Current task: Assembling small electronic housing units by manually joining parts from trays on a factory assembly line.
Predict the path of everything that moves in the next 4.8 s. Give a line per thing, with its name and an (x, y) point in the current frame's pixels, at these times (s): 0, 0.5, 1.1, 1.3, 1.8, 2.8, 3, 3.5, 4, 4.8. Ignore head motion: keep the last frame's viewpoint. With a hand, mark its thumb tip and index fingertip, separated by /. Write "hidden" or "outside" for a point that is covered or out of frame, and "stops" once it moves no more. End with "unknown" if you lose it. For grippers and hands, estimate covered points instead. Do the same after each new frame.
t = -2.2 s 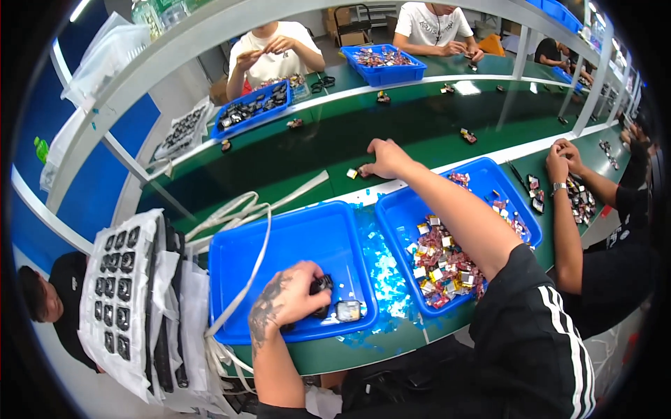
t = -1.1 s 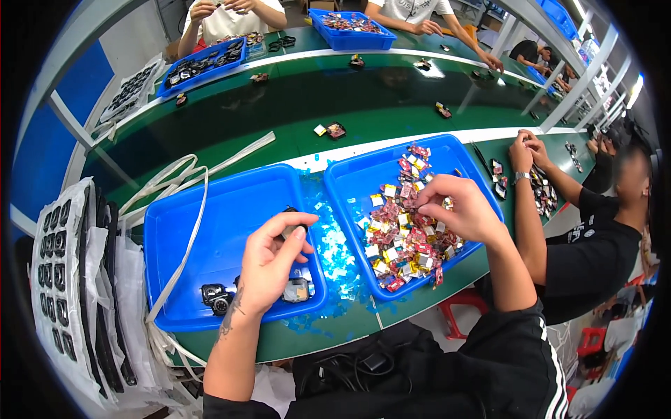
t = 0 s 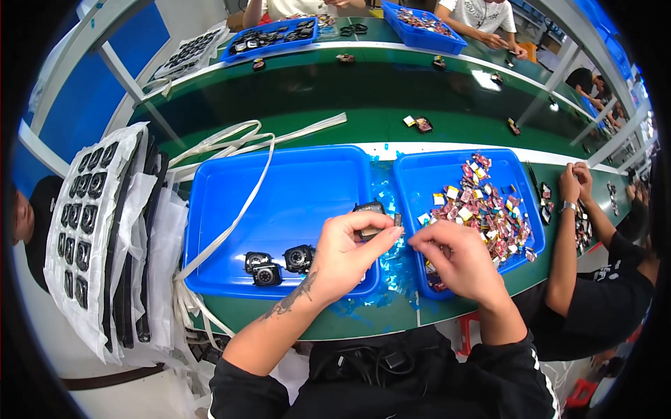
black square housing: (369, 215) (386, 213) (359, 200) (381, 211) (423, 219) (433, 221) (423, 212) (444, 247) (439, 241) (436, 236)
red circuit board with battery: (413, 244) (427, 246) (429, 266) (408, 252) (432, 246) (433, 253) (433, 237) (455, 258) (451, 254) (442, 247)
left hand: (399, 233)/(399, 229) (384, 228)/(385, 193) (347, 204)/(339, 184) (366, 215)/(356, 199) (397, 242)/(400, 205) (394, 240)/(399, 201) (389, 241)/(402, 216) (396, 258)/(408, 250) (388, 255)/(388, 247) (411, 258)/(418, 231)
right hand: (422, 245)/(419, 236) (426, 245)/(431, 232) (402, 262)/(402, 246) (399, 261)/(399, 249) (411, 233)/(413, 227) (395, 266)/(414, 250) (403, 257)/(414, 245) (423, 265)/(428, 255) (418, 251)/(413, 246) (423, 252)/(439, 223)

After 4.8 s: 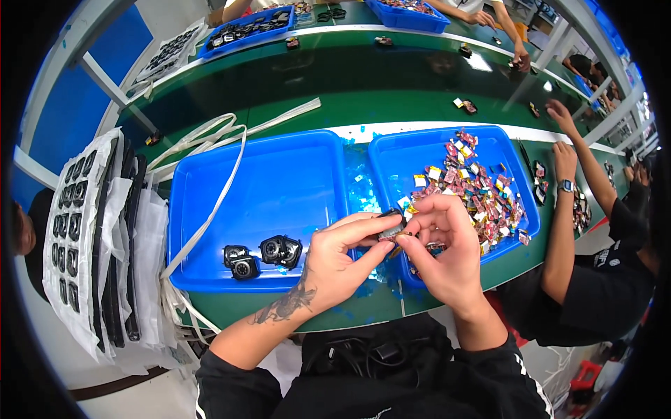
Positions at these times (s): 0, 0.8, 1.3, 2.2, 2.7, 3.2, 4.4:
black square housing: (391, 225) (360, 99) (465, 103) stops
red circuit board with battery: (399, 238) (361, 107) (468, 106) stops
black square housing: (289, 253) (276, 251) (280, 211) (324, 194) (349, 208) (336, 214) (304, 201)
red circuit board with battery: hidden hidden hidden (466, 196) (456, 197) (405, 239) (379, 251)
left hand: (389, 246)/(396, 216) (290, 254)/(275, 217) (285, 188)/(297, 188) (323, 193)/(333, 183) (370, 233)/(372, 213) (370, 219)/(370, 215) (303, 192)/(297, 169)
right hand: (402, 239)/(417, 207) (376, 109)/(384, 91) (420, 125)/(418, 116) (470, 195)/(477, 189) (461, 189)/(468, 187) (389, 237)/(392, 229) (381, 242)/(374, 230)

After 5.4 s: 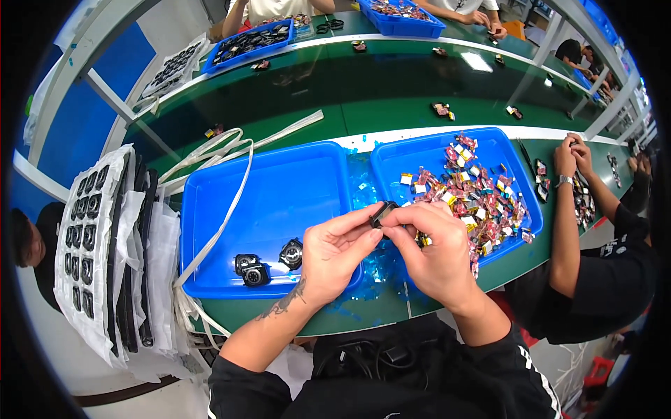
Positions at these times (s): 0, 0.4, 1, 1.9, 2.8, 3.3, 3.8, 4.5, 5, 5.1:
black square housing: (384, 216) (386, 217) (392, 225) (396, 229) (393, 224) (387, 221) (379, 119) (409, 113) stops
red circuit board with battery: (394, 235) (392, 237) (399, 244) (408, 248) (395, 242) (389, 238) (378, 124) (410, 116) stops
black square housing: (292, 253) (292, 253) (292, 253) (292, 253) (292, 253) (292, 253) (294, 253) (337, 214) (344, 214) (343, 215)
left hand: (377, 237)/(378, 203) (380, 239)/(380, 206) (381, 239)/(386, 212) (389, 254)/(399, 235) (386, 248)/(397, 221) (380, 242)/(382, 206) (299, 264)/(284, 236) (335, 208)/(341, 179) (344, 206)/(357, 191) (345, 207)/(359, 192)
right hand: (391, 229)/(391, 224) (394, 231)/(394, 227) (393, 231)/(417, 221) (418, 250)/(416, 239) (403, 241)/(418, 220) (391, 235)/(401, 203) (381, 124)/(392, 108) (413, 171)/(418, 164) (422, 188)/(416, 183) (421, 187)/(415, 182)

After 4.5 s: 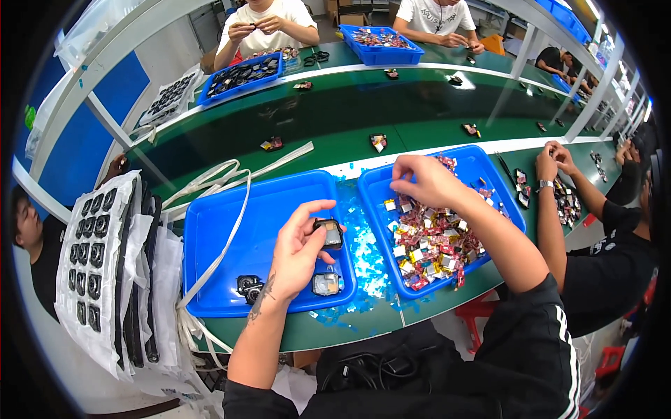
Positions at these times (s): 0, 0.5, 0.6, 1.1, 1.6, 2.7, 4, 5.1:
black square housing: (328, 234) (334, 234) (334, 234) (346, 232) (347, 240) (319, 248) (365, 234) (368, 239)
red circuit board with battery: hidden hidden (397, 208) (385, 240) (377, 247) hidden (371, 253) (380, 257)
left hand: (326, 229)/(330, 203) (334, 227)/(346, 213) (335, 228)/(347, 214) (378, 254)/(373, 238) (372, 252)/(371, 247) (324, 251)/(325, 233) (361, 254)/(365, 222) (370, 264)/(378, 244)
right hand: (396, 192)/(401, 185) (406, 207)/(400, 203) (405, 206)/(399, 202) (385, 227)/(379, 224) (374, 236)/(375, 231) (347, 254)/(345, 241) (373, 244)/(375, 238) (392, 256)/(390, 249)

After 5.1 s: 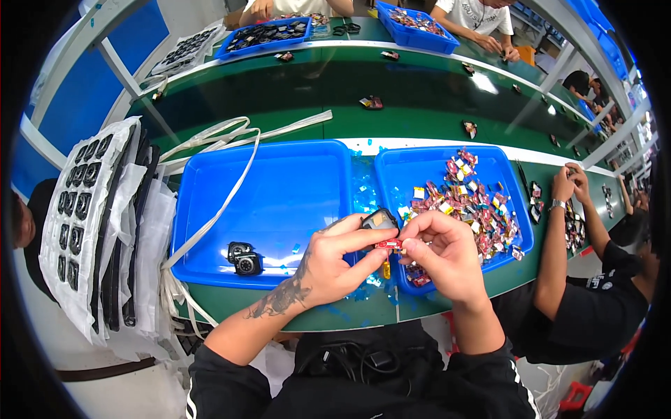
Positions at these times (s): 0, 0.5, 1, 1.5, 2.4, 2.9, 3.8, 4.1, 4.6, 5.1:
black square housing: (380, 223) (387, 228) (378, 222) (349, 122) (419, 123) stops
red circuit board with battery: (390, 245) (386, 241) (376, 237) (344, 122) (415, 122) stops
black square housing: (247, 264) (247, 264) (247, 264) (245, 266) hidden hidden (307, 199) (300, 208) (309, 208) (357, 223)
red circuit board with battery: hidden hidden hidden hidden hidden hidden hidden (481, 197) (478, 206) (400, 239)
left hand: (377, 250)/(389, 231) (383, 246)/(395, 226) (377, 242)/(381, 199) (249, 277)/(232, 258) (263, 172)/(279, 171) (276, 178)/(276, 167) (298, 201)/(298, 175) (300, 204)/(309, 189) (331, 226)/(336, 211) (390, 244)/(391, 227)
right hand: (404, 247)/(403, 239) (396, 241)/(407, 226) (388, 234)/(395, 206) (348, 128)/(356, 111) unknown

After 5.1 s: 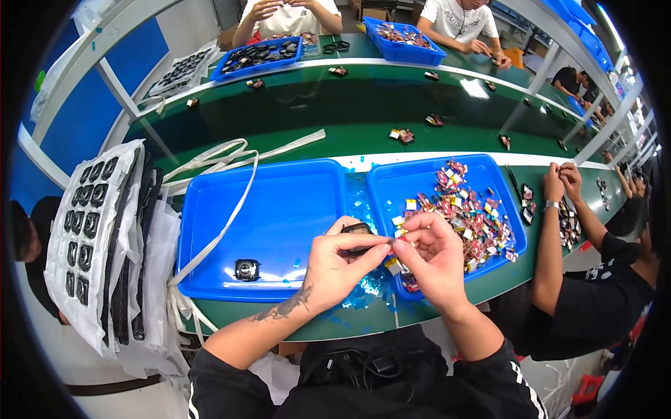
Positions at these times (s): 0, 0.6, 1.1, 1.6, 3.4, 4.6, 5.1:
black square housing: (355, 237) (324, 244) (340, 240) (339, 241) (363, 228) (371, 232) (370, 227)
red circuit board with battery: (396, 249) hidden hidden hidden (375, 245) (379, 253) (375, 256)
left hand: (387, 254)/(387, 239) (349, 254)/(348, 242) (353, 250)/(351, 252) (354, 255)/(351, 253) (364, 245)/(354, 200) (369, 255)/(372, 221) (364, 248)/(367, 215)
right hand: (398, 244)/(407, 227) (369, 244)/(372, 243) (370, 242)/(375, 250) (374, 251)/(378, 253) (380, 240)/(382, 232) (381, 245)/(385, 240) (379, 240)/(382, 235)

